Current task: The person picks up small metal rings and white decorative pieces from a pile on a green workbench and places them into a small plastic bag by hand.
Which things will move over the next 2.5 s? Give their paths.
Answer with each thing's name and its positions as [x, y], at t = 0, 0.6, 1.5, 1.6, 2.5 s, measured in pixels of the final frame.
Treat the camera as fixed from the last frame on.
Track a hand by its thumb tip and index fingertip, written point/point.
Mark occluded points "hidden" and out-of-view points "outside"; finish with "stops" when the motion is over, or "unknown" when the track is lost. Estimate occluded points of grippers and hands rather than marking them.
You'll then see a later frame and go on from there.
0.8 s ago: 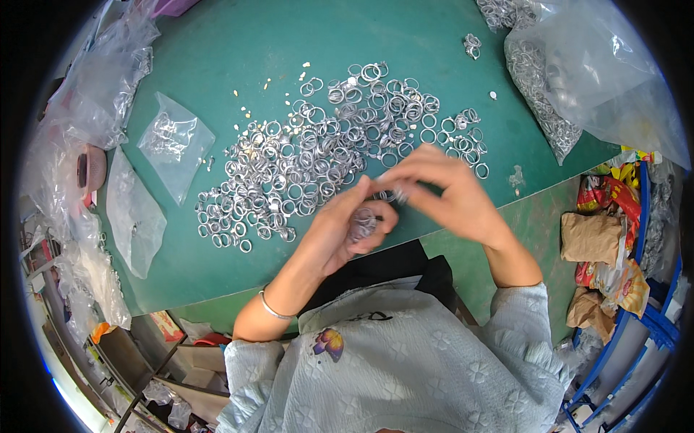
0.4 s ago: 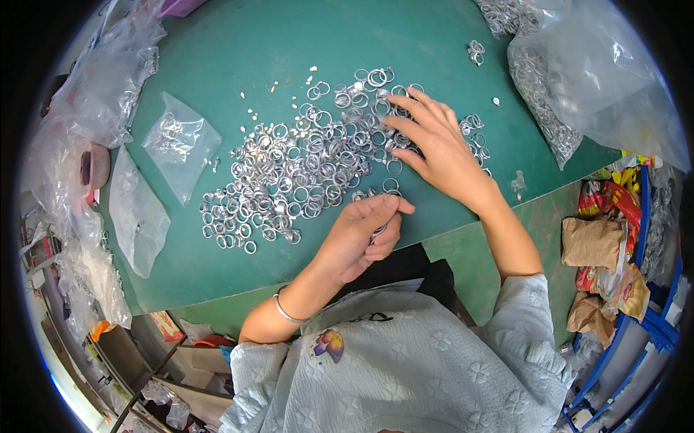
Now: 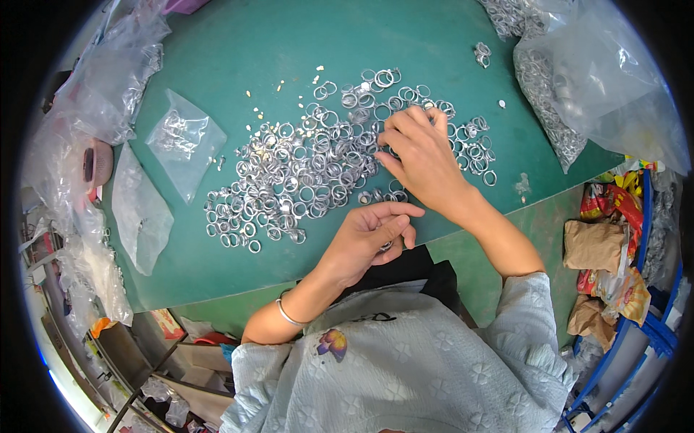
bunch of silver metal rings: [385, 245] [382, 239] [362, 229] [361, 230] [336, 250]
silver metal ring: hidden hidden [394, 149] [393, 150] [397, 201]
left hand: [404, 215]/[421, 214] [395, 210]/[414, 215] [363, 231]/[381, 171] [363, 234]/[379, 170] [356, 241]/[345, 175]
right hand: [381, 157]/[386, 147] [387, 150]/[374, 130] [399, 149]/[399, 143] [405, 155]/[402, 148] [404, 206]/[402, 198]

